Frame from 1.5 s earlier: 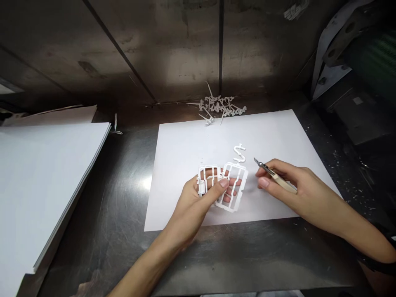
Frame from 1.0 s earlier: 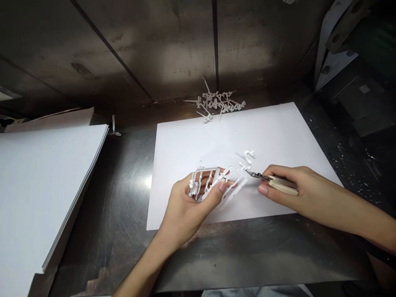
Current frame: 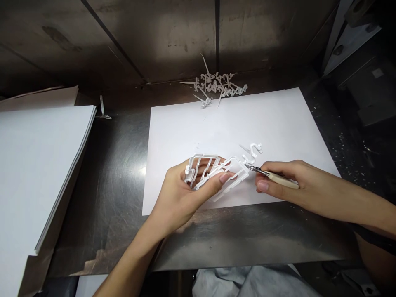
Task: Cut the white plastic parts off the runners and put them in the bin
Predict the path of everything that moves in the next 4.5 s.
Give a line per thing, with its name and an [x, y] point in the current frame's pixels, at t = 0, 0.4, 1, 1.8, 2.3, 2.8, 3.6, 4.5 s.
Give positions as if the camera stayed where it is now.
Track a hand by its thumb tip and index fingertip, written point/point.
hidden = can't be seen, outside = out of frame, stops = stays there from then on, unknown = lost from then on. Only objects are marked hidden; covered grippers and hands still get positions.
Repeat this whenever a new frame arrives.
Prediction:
cream-handled side cutters: [275, 177] [276, 183] [277, 184] [274, 185] [276, 188] [277, 192] [275, 192] [284, 167]
white plastic frame: [201, 170] [202, 171] [204, 171] [205, 172] [195, 165] [221, 189] [222, 188] [226, 202]
white plastic frame: [227, 177] [228, 183] [229, 184] [229, 183] [234, 187] [237, 189] [237, 187] [245, 197]
white S-shaped plastic runner: [253, 153] [254, 159] [257, 160] [255, 160] [255, 168] [254, 176] [254, 175] [224, 171]
left hand: [232, 175]/[228, 169] [234, 177]/[224, 178] [233, 178]/[225, 180] [233, 179]/[226, 180] [208, 155]/[208, 138] [246, 204]/[243, 208] [242, 200]/[243, 204] [233, 180]/[250, 191]
right hand: [252, 189]/[270, 196] [254, 192]/[280, 209] [251, 192]/[274, 207] [251, 191]/[274, 205] unknown

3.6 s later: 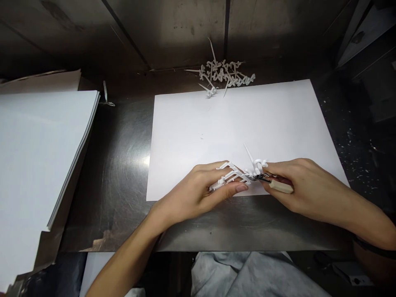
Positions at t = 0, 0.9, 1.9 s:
cream-handled side cutters: [276, 184] [289, 158] hidden
white plastic frame: [224, 177] [228, 190] outside
white plastic frame: [239, 177] [247, 186] outside
white S-shaped plastic runner: [257, 166] [228, 160] hidden
left hand: [244, 188]/[244, 193] [237, 168]/[252, 181] outside
right hand: [265, 180]/[281, 191] [257, 170]/[259, 174] unknown

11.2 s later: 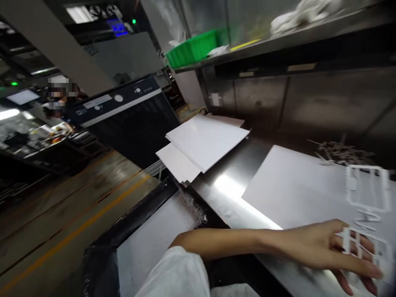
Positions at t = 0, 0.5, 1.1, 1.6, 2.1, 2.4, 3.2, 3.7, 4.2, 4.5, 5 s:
white plastic frame: hidden hidden [323, 213] [333, 217] [337, 224] [337, 231] [340, 231] [331, 224] [321, 220] [322, 220] [316, 207]
white plastic frame with runner: hidden hidden [341, 167] [345, 168] [351, 174] [357, 181] [364, 187] [356, 178] [345, 178] [346, 178] [366, 179]

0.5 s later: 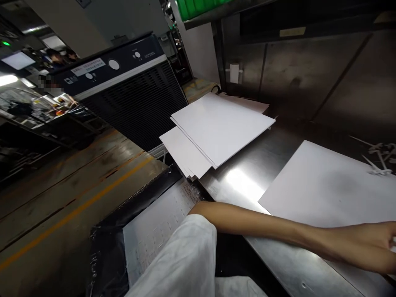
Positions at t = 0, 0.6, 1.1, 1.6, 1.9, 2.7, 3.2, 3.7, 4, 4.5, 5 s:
white plastic frame: hidden [394, 251] outside outside outside outside outside [382, 254] [382, 254] [382, 239] [392, 236]

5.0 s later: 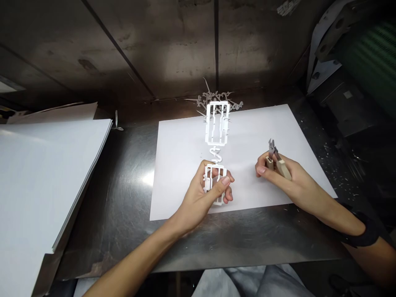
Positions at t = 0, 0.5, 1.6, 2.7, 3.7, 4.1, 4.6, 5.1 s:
cream-handled side cutters: [277, 161] [280, 162] [278, 161] [261, 188] [264, 192] [265, 193] [266, 198] [275, 202]
white plastic frame: [215, 184] [220, 186] [228, 199] [217, 186] [223, 190] [226, 193] [226, 195] [230, 197]
white plastic frame with runner: [217, 125] [218, 130] [231, 133] [246, 133] [262, 148] [261, 156] [255, 164] [271, 166]
left hand: [231, 175]/[221, 178] [212, 163]/[236, 165] [222, 177]/[250, 177] [236, 185]/[232, 190] [242, 201]/[238, 199] [244, 200]/[242, 203] [247, 202]/[238, 210] [250, 207]/[244, 210]
right hand: [256, 166]/[260, 171] [254, 167]/[260, 184] [255, 166]/[259, 181] [249, 192]/[259, 195] [246, 203]/[260, 205] [247, 205]/[262, 211] [250, 211]/[258, 217] [255, 214]/[267, 214]

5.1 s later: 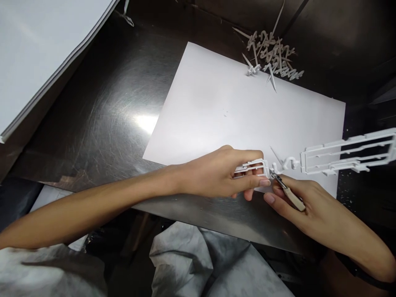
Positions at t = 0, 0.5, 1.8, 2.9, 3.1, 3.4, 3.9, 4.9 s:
cream-handled side cutters: [288, 193] [288, 192] [288, 189] [272, 173] [290, 168] [285, 166] [276, 153] [259, 146]
white plastic frame: [252, 169] [252, 171] [255, 169] [247, 158] [248, 158] [251, 160] [212, 95] [240, 147]
white plastic frame with runner: [348, 153] [324, 154] [390, 170] [268, 125] [268, 125] [268, 125] [268, 125] [251, 135]
left hand: [278, 188]/[263, 189] [281, 194]/[262, 195] [269, 183]/[257, 183] [267, 176]/[253, 176] [269, 173]/[258, 172] [271, 176]/[265, 172] [243, 88]/[232, 76] [233, 108]/[280, 165]
right hand: [262, 196]/[268, 200] [269, 197]/[291, 223] [274, 181]/[276, 183] [264, 175]/[285, 189] [270, 168]/[283, 184] [269, 165]/[275, 180] [282, 149]/[274, 131] [262, 136]/[255, 134]

